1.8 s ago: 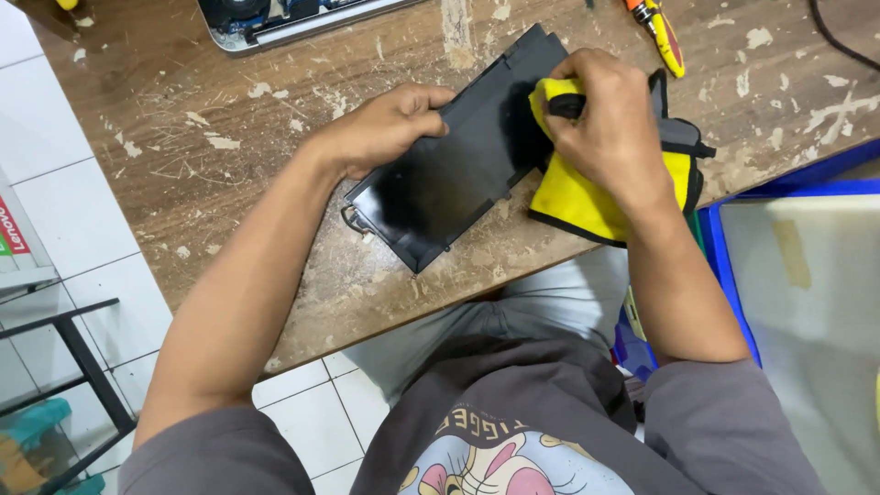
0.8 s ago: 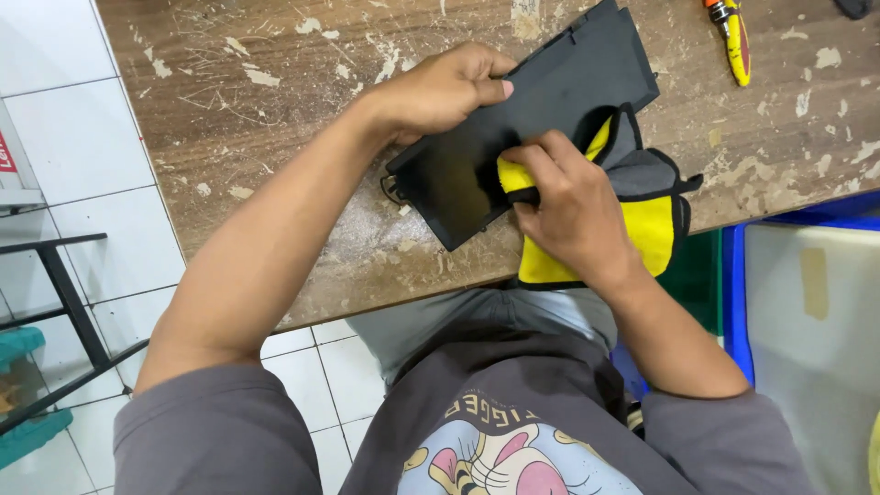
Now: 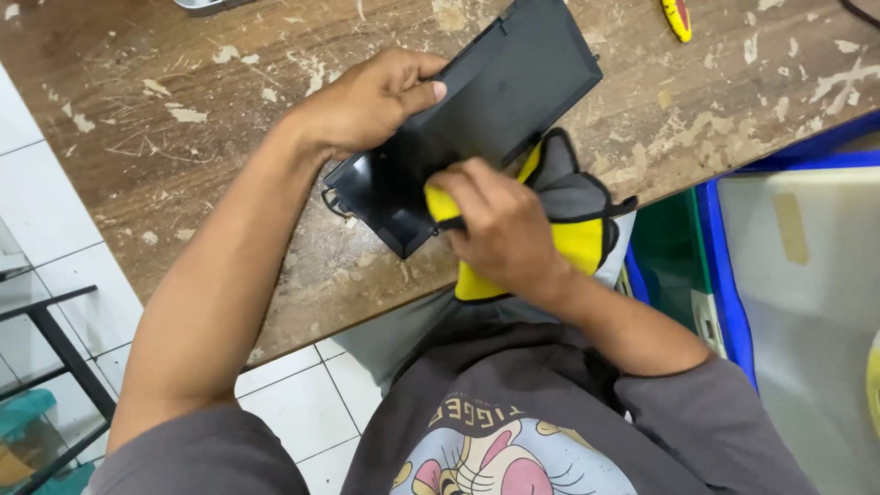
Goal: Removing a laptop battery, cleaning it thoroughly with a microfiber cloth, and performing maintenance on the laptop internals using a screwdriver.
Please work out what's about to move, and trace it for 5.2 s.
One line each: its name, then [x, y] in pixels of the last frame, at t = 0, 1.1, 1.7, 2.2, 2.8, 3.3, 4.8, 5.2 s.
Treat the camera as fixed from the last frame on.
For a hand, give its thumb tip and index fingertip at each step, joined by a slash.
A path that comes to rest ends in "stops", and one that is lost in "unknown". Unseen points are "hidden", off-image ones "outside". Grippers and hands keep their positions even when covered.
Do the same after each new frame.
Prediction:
black laptop battery: [465, 124] [446, 128] [443, 124] stops
yellow and grey microfiber cloth: [536, 220] [605, 107] [600, 92] [596, 81] [553, 110] [546, 125] [568, 128] [593, 128]
left hand: [456, 91]/[478, 107] [448, 89]/[474, 99] [447, 87]/[475, 97] [448, 91]/[474, 96] [414, 4]/[450, 65] outside/[463, 68] [415, 8]/[440, 53] [458, 80]/[449, 106]
right hand: [466, 217]/[439, 181] [515, 56]/[489, 29] [518, 63]/[486, 28] [459, 59]/[459, 44] [452, 129]/[425, 115] [450, 105]/[429, 87] [453, 78]/[450, 67] [487, 77]/[492, 65]

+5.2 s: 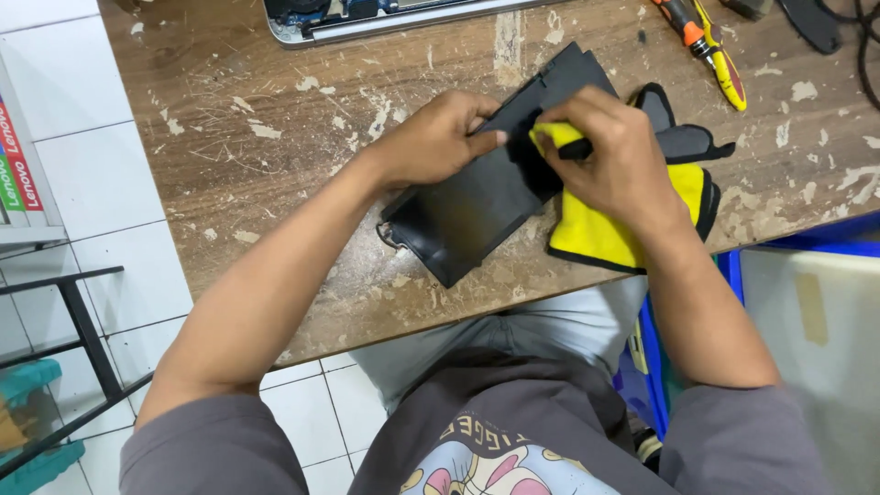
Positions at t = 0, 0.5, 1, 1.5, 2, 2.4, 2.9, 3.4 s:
black laptop battery: [495, 165] [496, 167] [506, 165] [497, 168] [496, 166] [486, 157] [477, 137] [482, 144]
yellow and grey microfiber cloth: [633, 190] [668, 186] [663, 117] [715, 118] [720, 123] [716, 139] [692, 127] [674, 120]
left hand: [514, 133]/[501, 153] [494, 108]/[478, 107] [509, 123]/[500, 103] [504, 114]/[500, 111] [521, 129]/[507, 98] [554, 198]/[519, 86] [515, 199]/[516, 94] [522, 197]/[519, 123]
right hand: [539, 132]/[546, 123] [599, 110]/[601, 101] [578, 87]/[575, 62] [607, 128]/[600, 107] [623, 134]/[627, 113] [633, 135]/[627, 111] [600, 116]/[599, 90] [596, 110]/[590, 81]

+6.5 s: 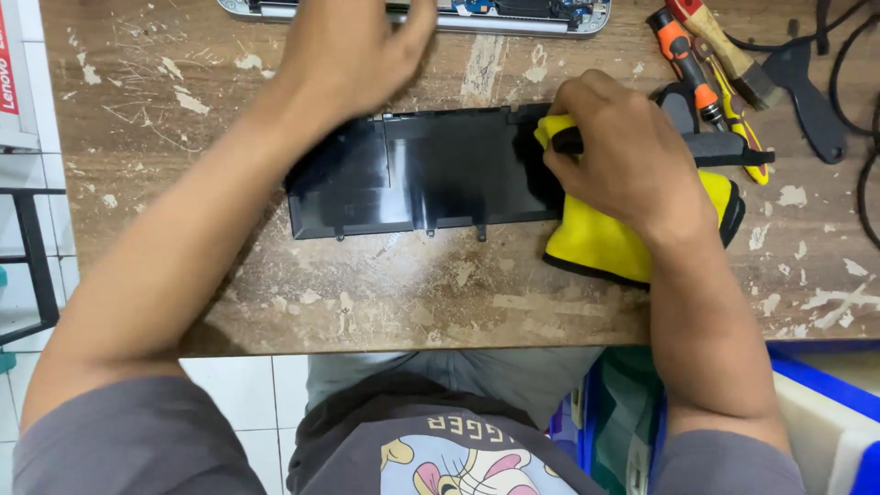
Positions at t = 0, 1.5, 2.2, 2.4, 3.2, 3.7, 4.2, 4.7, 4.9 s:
yellow and grey microfiber cloth: [639, 203] [615, 194] [644, 179] [660, 169] [595, 177] [612, 184] [619, 203] [666, 174] [677, 168]
right hand: [557, 152]/[565, 112] [515, 168]/[508, 154] [569, 122]/[562, 93] [584, 108]/[588, 83] [500, 141]/[491, 106] [508, 140]/[509, 123] [515, 193]/[507, 184] [584, 150]/[574, 135] [604, 124]/[591, 100]

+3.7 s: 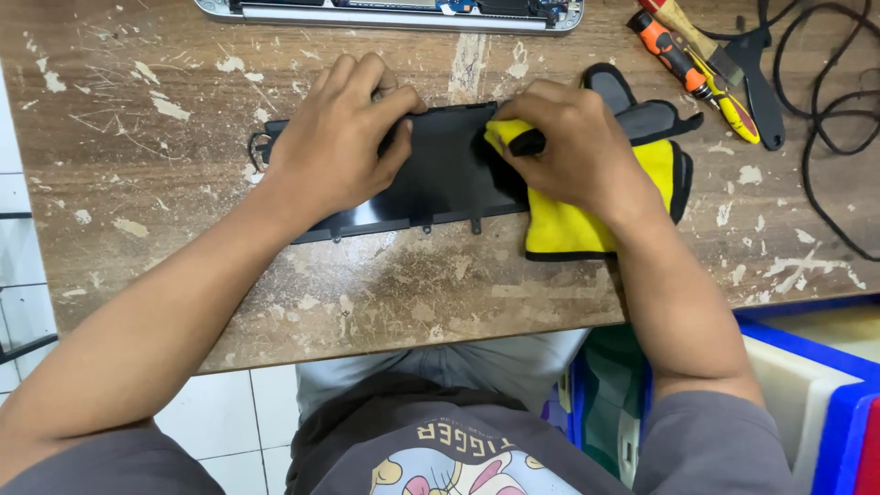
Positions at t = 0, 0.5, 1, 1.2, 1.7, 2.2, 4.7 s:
black laptop battery: [417, 169] [415, 169] [418, 166] [417, 164] [416, 151] [423, 168] [412, 122]
yellow and grey microfiber cloth: [602, 176] [609, 195] [650, 165] [660, 159] [664, 159] [658, 160] [703, 208]
left hand: [406, 122]/[409, 111] [404, 122]/[407, 111] [435, 195]/[394, 95] [416, 228]/[377, 90] [426, 184]/[370, 126] [412, 197]/[405, 186] [379, 113]/[386, 129]
right hand: [500, 138]/[502, 122] [509, 190]/[501, 181] [571, 145]/[561, 131] [588, 120]/[575, 98] [594, 96]/[588, 85] [586, 101]/[583, 84] [606, 244]/[634, 243]

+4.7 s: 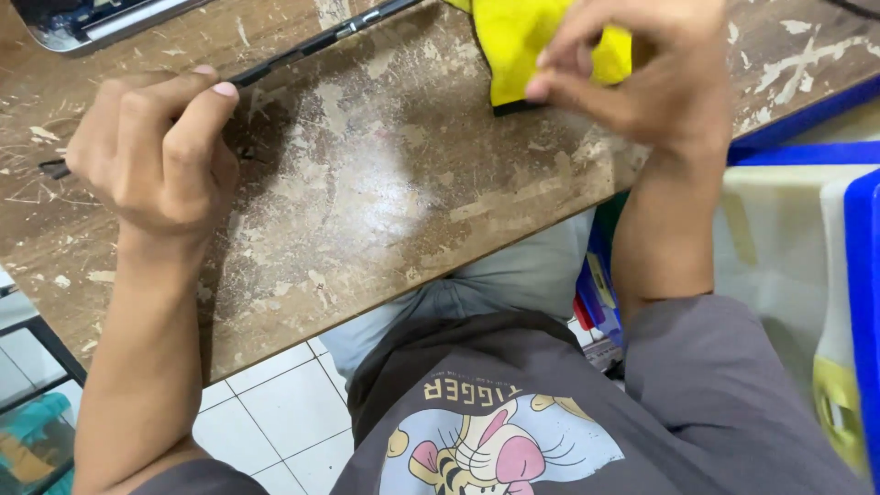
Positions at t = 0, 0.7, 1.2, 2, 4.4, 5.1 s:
black laptop battery: [261, 71] [313, 98] [337, 109] [365, 164] outside outside
opened silver laptop: [103, 16] [103, 16] [103, 16] [103, 16] outside [221, 54]
left hand: [204, 75]/[223, 88] [324, 126]/[317, 122] [341, 167]/[338, 166] [366, 228]/[353, 234] outside [342, 99]/[260, 37]
right hand: [515, 119]/[550, 107] [513, 189]/[518, 183] outside [390, 239]/[324, 106] unknown

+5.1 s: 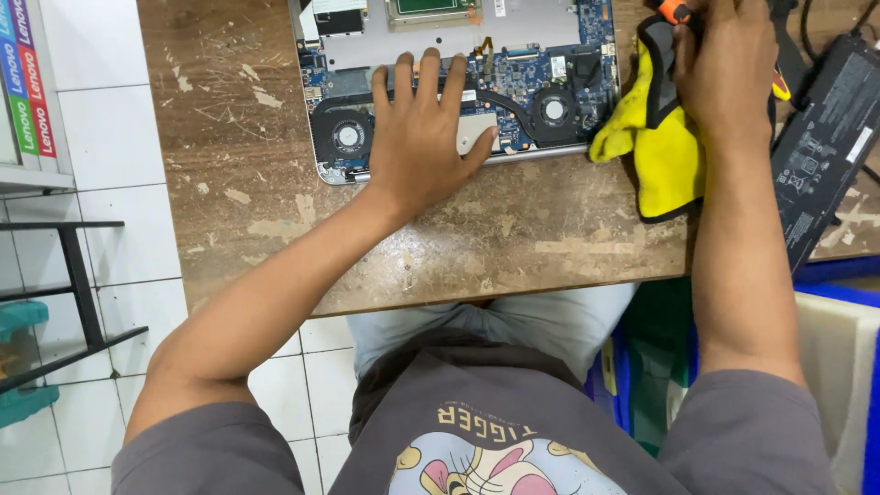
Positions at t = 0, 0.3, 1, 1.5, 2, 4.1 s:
yellow and grey microfiber cloth: [660, 131] [660, 131] [660, 131] [660, 131] [660, 131] outside
opened silver laptop: [457, 62] [451, 75] [451, 98] [459, 98] [455, 111] [466, 95]
orange and black screwdriver: [674, 11] outside [640, 81] [625, 15] [627, 34] [569, 20]
left hand: [496, 125]/[459, 60] [502, 156]/[460, 88] [506, 173]/[459, 105] [466, 179]/[457, 114] [454, 172]/[448, 138] [565, 69]/[561, 71]
right hand: [689, 27]/[700, 5] [704, 1]/outside [629, 84]/[649, 75] outside/[653, 22] outside [817, 11]/outside

